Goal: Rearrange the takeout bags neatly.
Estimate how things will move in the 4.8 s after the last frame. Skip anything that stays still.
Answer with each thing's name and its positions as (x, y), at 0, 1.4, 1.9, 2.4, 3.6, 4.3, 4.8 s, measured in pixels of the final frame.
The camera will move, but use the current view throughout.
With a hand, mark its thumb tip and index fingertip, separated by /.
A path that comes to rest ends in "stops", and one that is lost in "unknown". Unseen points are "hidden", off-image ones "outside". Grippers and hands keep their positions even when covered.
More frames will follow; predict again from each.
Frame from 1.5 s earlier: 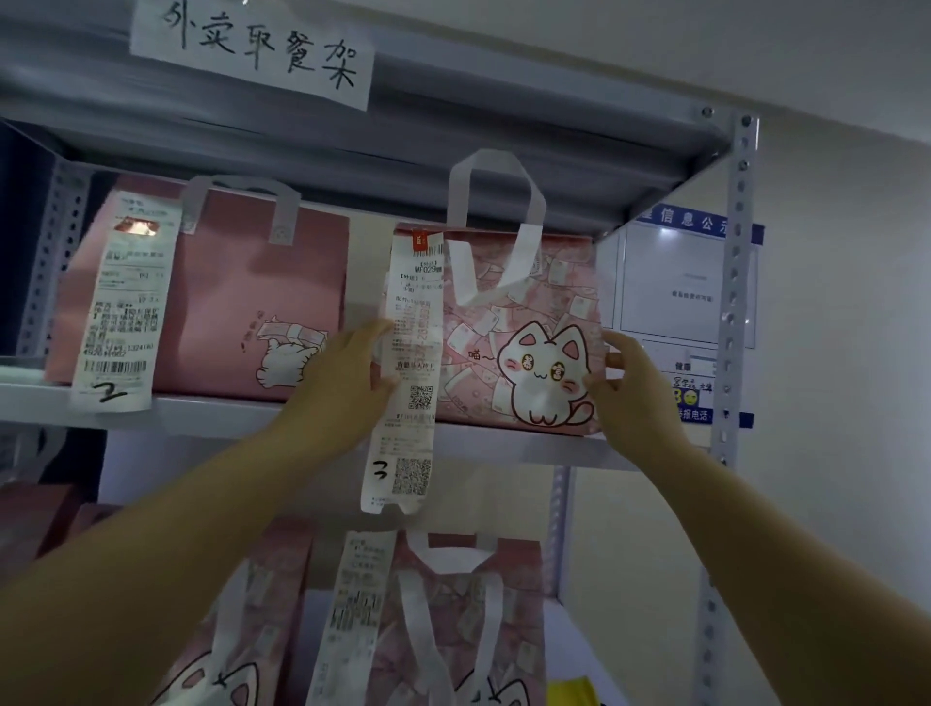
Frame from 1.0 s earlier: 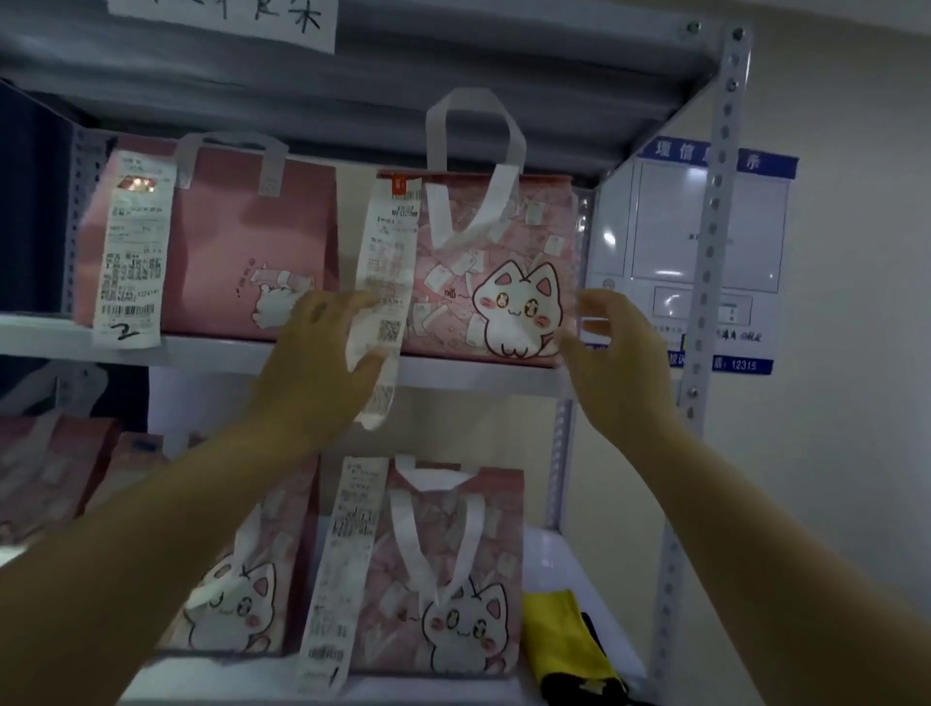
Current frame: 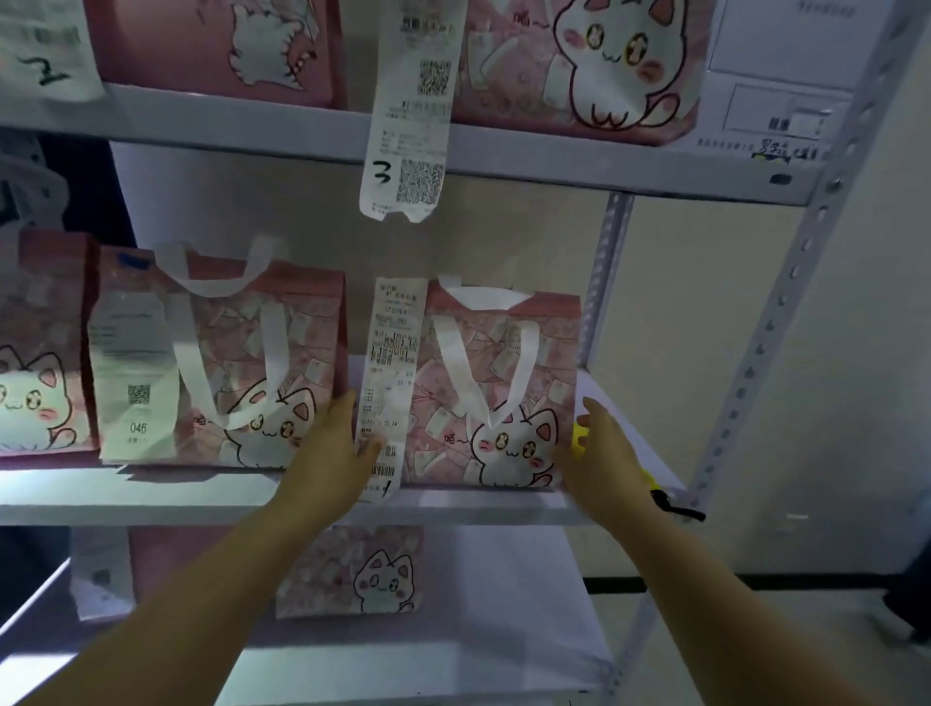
pink cat bag with receipt 1: (474, 387) (163, 570) hidden hidden outside outside outside
left hand: (381, 433)/(365, 388) outside unknown
right hand: (556, 435)/(573, 402) (453, 616)/(459, 538) unknown

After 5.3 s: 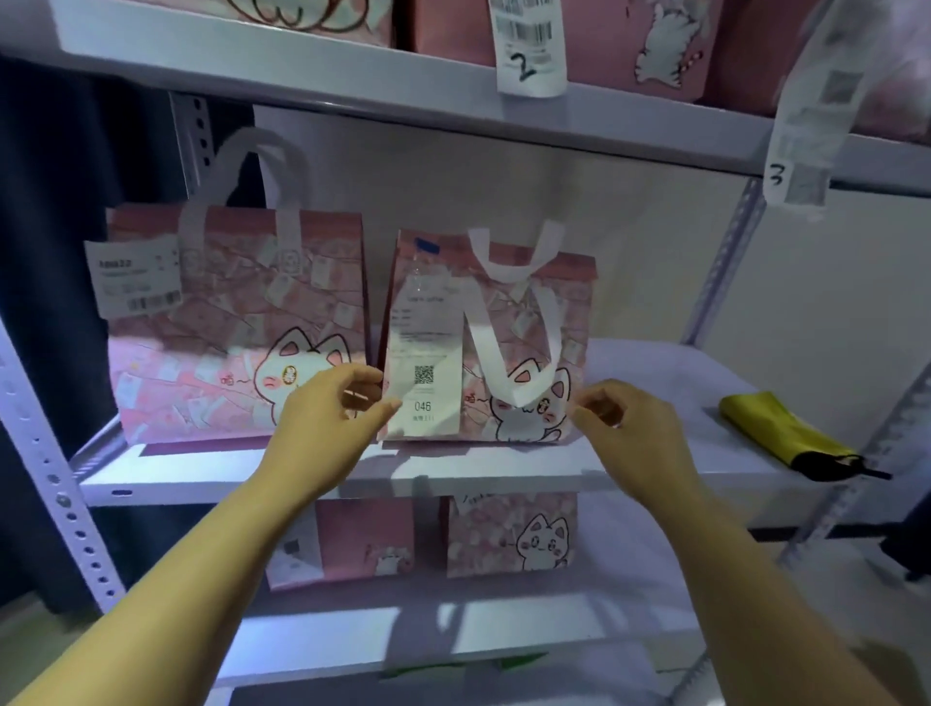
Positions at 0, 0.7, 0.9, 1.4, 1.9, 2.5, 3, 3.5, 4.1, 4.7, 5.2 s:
pink cat bag with receipt 046: (487, 344) (495, 343) (531, 346) (626, 358) (653, 353) (656, 363) stops
pink cat bag with label JB022: (237, 326) (237, 326) (237, 326) (237, 326) (237, 326) (237, 326) (237, 326) (255, 330) (306, 350) (437, 483) (527, 634)
left hand: (398, 397)/(387, 378) (430, 379)/(413, 341) (458, 378)/(460, 337) (553, 392)/(580, 346) (623, 389)/(628, 365) (552, 400)/(556, 393) (292, 403)/(297, 394) (161, 386)/(98, 345) (199, 434)/(164, 385) (342, 644)/(296, 606) outside
right hand: (571, 406)/(572, 408) (576, 402)/(582, 363) (613, 399)/(620, 376) (723, 405)/(726, 387) (762, 399)/(764, 383) (705, 384)/(702, 378) (451, 397)/(454, 394) (346, 383)/(353, 346) (410, 411)/(397, 383) (592, 578)/(572, 537) outside/(673, 697)

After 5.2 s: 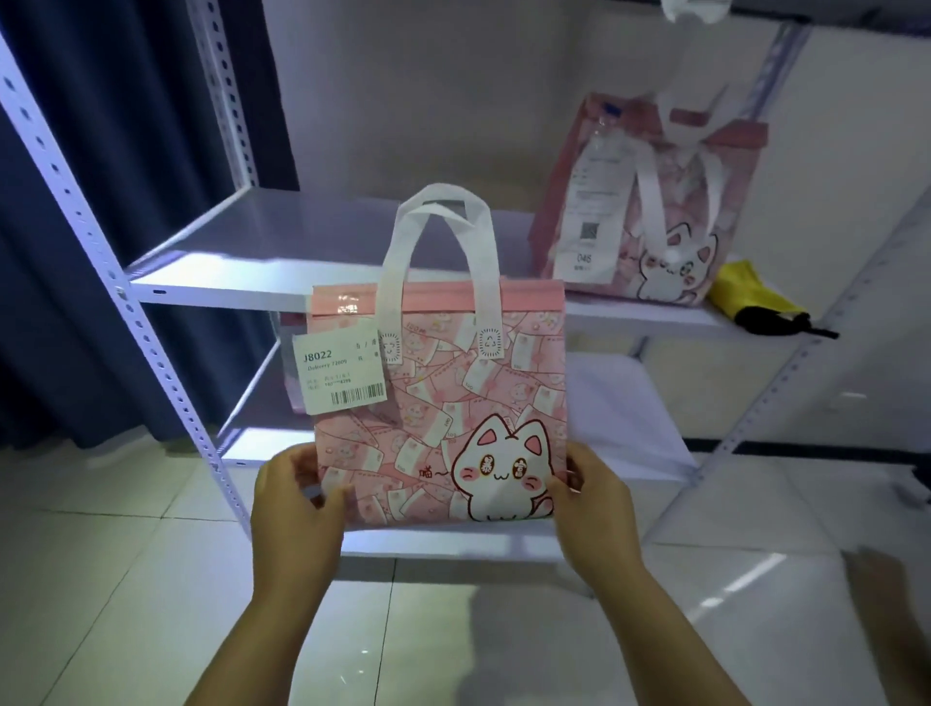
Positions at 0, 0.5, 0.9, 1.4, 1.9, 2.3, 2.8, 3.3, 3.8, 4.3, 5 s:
pink cat bag with label JB022: (439, 405) (537, 495) (617, 466) (640, 437) (631, 407) (633, 396) (638, 403) stops
green pizza bag marked 14: hidden hidden hidden hidden hidden hidden hidden (437, 488) (437, 488) (429, 462) (423, 469)
left hand: (351, 468)/(329, 448) (447, 542)/(440, 521) (547, 500)/(545, 486) (577, 465)/(579, 457) (576, 435)/(579, 427) (580, 433)/(582, 416) (565, 493)/(565, 478) (478, 564)/(475, 555) (429, 549)/(427, 543) (403, 498)/(393, 486) (388, 492)/(386, 484)
right hand: (552, 479)/(536, 447) (639, 576)/(625, 551) (710, 510)/(710, 489) (713, 479)/(709, 467) (678, 451)/(688, 428) (668, 445)/(685, 418) (648, 493)/(650, 483) (539, 545)/(536, 540) (475, 534)/(473, 532) (456, 499)/(465, 482) (458, 504)/(446, 493)

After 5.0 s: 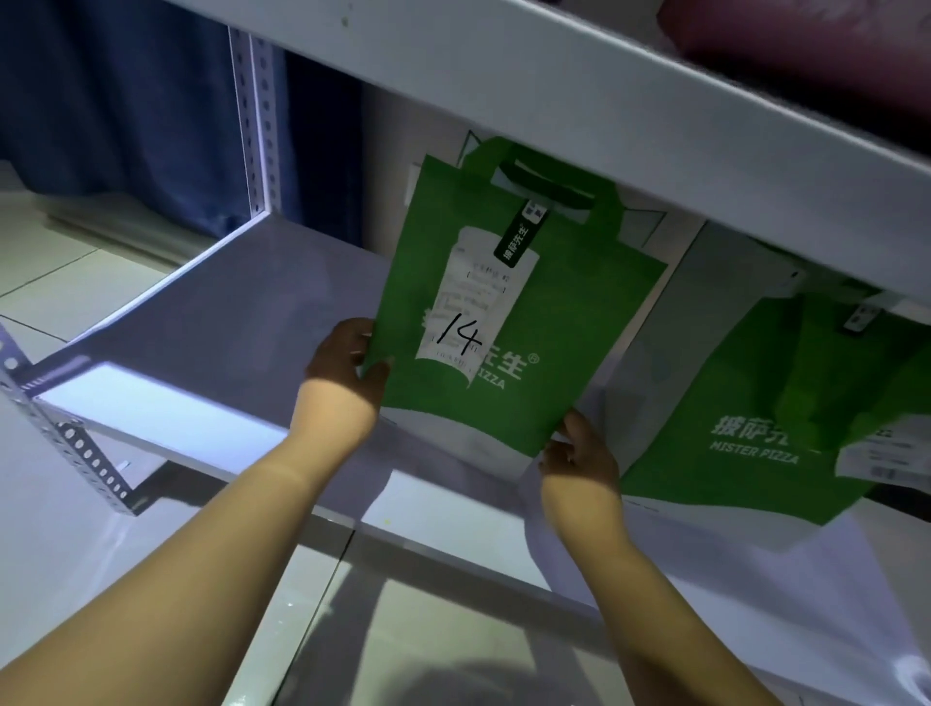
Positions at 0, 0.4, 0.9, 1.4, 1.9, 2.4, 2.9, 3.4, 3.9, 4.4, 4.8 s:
green pizza bag marked 14: (502, 320) (474, 399) (385, 658) hidden hidden hidden hidden hidden outside outside outside
left hand: (386, 356)/(388, 331) (349, 450)/(348, 449) outside unknown
right hand: (553, 449)/(534, 410) (550, 505)/(542, 505) outside unknown

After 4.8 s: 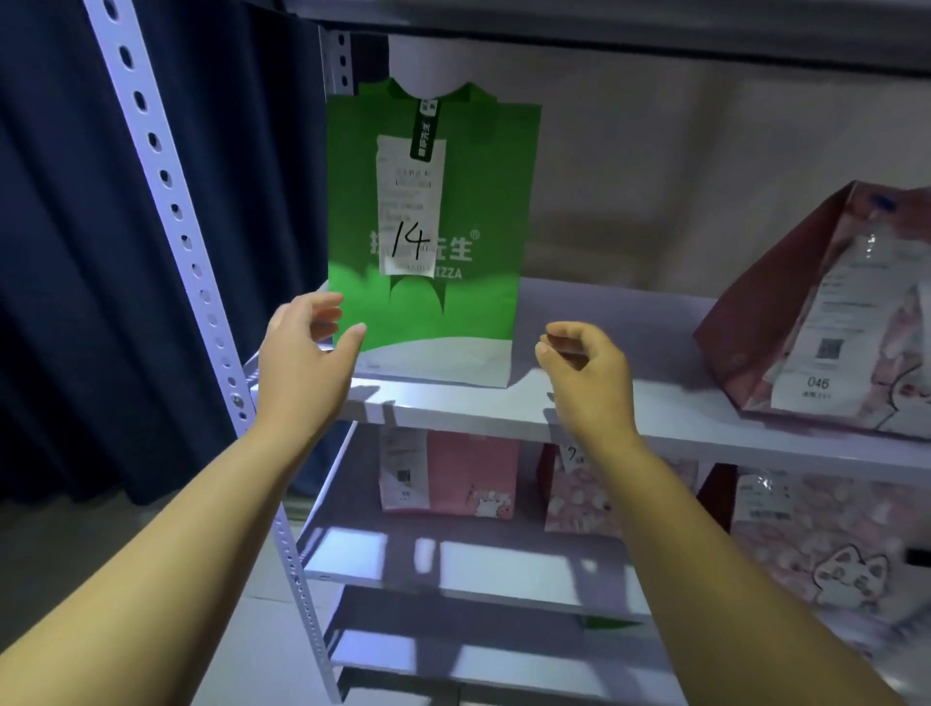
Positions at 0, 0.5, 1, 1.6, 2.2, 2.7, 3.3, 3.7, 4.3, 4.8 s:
pink cat bag marked 39: (589, 492) (589, 492) (589, 492) (589, 492) (613, 486) (634, 535) (722, 671) (810, 581) (735, 334) (656, 324)
left hand: (357, 324)/(343, 297) (503, 488)/(497, 471) (624, 594)/(623, 586) (595, 544)/(586, 526) (570, 512)/(559, 491) (561, 556)/(566, 556) outside outside (591, 407)/(609, 411) (546, 351)/(548, 340)
right hand: (542, 344)/(544, 328) (658, 522)/(661, 524) (793, 628)/(790, 628) (719, 560)/(717, 537) (665, 530)/(688, 504) (721, 599)/(712, 592) outside outside outside (803, 389)/(798, 371)

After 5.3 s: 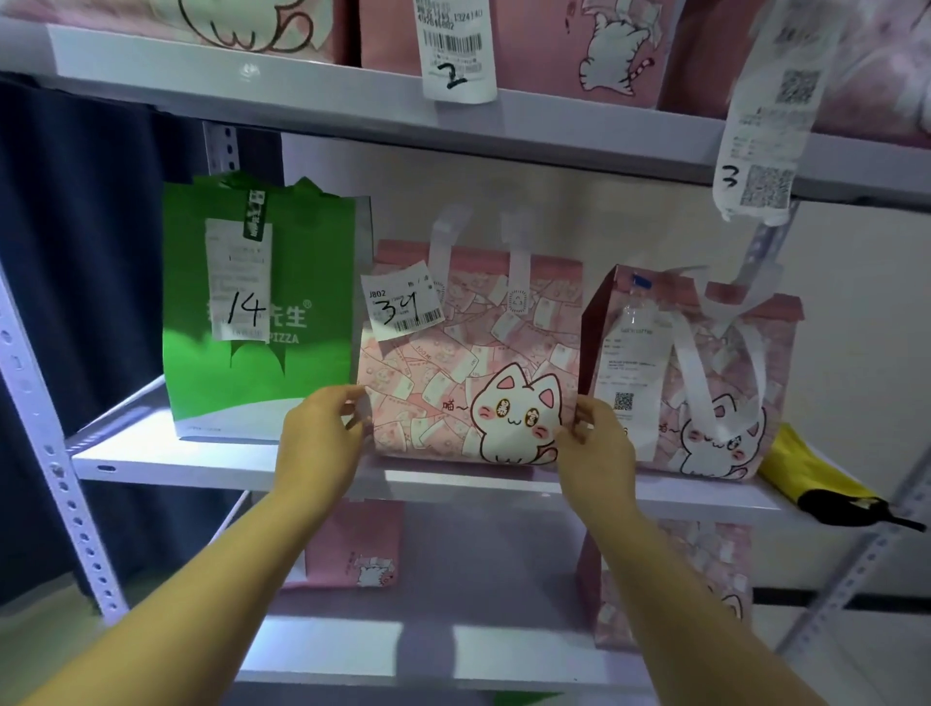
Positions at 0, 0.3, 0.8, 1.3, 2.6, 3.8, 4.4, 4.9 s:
pink cat bag with label JB022: (684, 579) (684, 579) (684, 579) (684, 579) (684, 579) (594, 585) (490, 566) (469, 581)
left hand: (360, 421)/(368, 410) (369, 425)/(367, 398) (369, 482)/(361, 459) (375, 660)/(360, 642) (587, 651)/(579, 641) (532, 608)/(529, 589) (426, 600)/(421, 582) (380, 605)/(374, 581)
right hand: (562, 428)/(563, 394) (555, 435)/(559, 399) (551, 465)/(551, 454) (510, 615)/(511, 623) (638, 663)/(639, 667) (648, 624)/(657, 603) (551, 593)/(549, 572) (478, 600)/(492, 570)

